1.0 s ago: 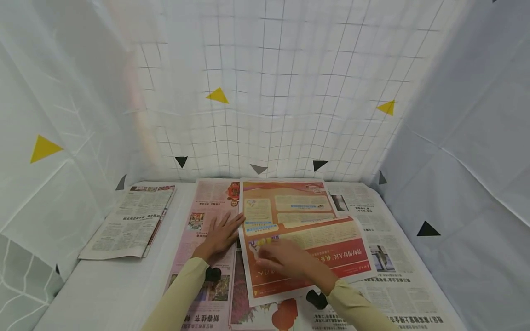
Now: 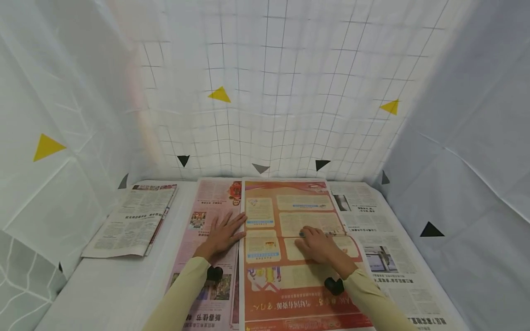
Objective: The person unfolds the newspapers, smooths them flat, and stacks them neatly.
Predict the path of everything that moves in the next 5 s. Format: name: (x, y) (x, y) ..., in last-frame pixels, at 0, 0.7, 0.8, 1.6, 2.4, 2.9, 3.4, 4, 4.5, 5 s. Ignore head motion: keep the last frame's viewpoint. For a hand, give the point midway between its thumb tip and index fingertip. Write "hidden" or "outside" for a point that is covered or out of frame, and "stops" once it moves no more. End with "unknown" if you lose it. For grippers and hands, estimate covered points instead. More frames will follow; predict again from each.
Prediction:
right hand: (304, 236) (307, 236) (307, 236) (308, 236) (307, 237) (308, 237) (308, 237) (320, 232) (338, 230) (342, 229)

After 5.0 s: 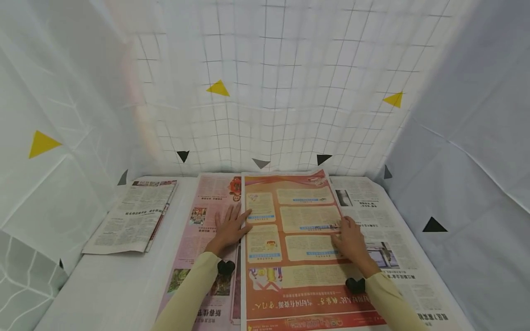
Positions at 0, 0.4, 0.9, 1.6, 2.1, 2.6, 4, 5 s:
right hand: (343, 226) (349, 219) (350, 216) (341, 217) (334, 217) (330, 219) (332, 219) (333, 234)

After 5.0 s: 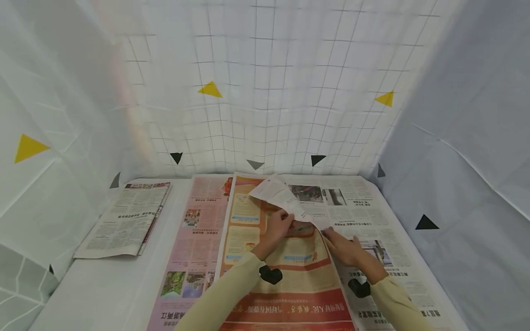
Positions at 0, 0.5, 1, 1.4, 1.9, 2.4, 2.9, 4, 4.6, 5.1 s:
newspaper with orange-red cover page: (286, 246) (283, 246) (294, 243) (297, 243) (301, 243) (299, 241) (293, 242) (285, 243) stops
left hand: (299, 218) (290, 216) (273, 214) (262, 214) (253, 211) (245, 209) (228, 208) (201, 215) (188, 216) (184, 216)
right hand: (327, 233) (331, 234) (341, 237) (346, 237) (349, 237) (354, 238) (359, 238) (380, 239) (385, 239) (385, 238)

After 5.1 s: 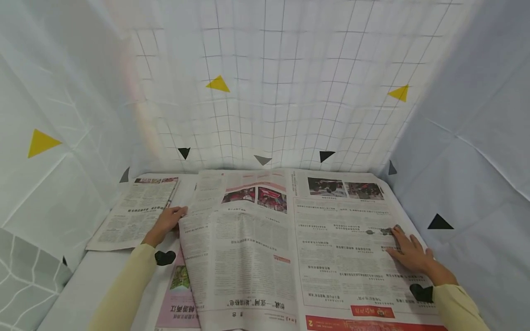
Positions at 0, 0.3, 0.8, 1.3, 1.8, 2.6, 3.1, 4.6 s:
left hand: (192, 212) (192, 212) (188, 209) (188, 216) (189, 218) (192, 207) (186, 221) (183, 229)

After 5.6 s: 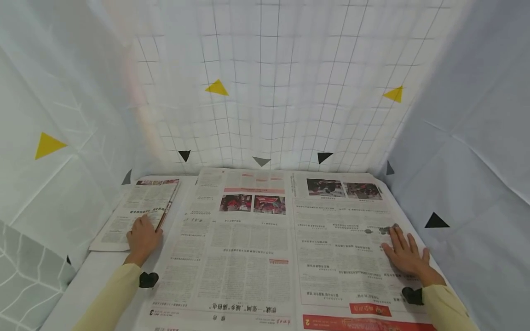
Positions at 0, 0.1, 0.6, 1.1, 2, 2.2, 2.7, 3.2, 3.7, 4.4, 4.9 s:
folded black-and-white newspaper: (137, 212) (137, 212) (135, 212) (154, 209) (187, 208) (193, 208) (212, 206) (230, 204) (237, 204) (239, 204) (242, 203)
left hand: (156, 224) (154, 223) (154, 222) (170, 214) (208, 212) (215, 212) (235, 211) (254, 214) (262, 218) (228, 223) (228, 220)

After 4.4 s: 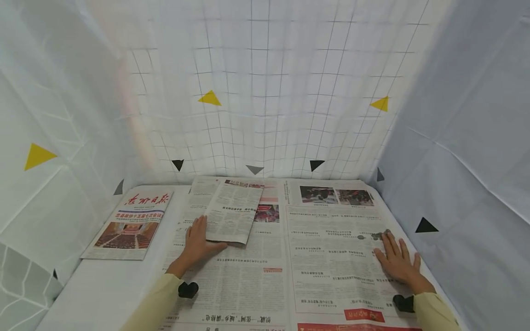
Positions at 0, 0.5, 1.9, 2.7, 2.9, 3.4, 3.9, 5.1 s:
right hand: (384, 241) (385, 241) (356, 228) (283, 225) (272, 224) (245, 232) (239, 231) (253, 210)

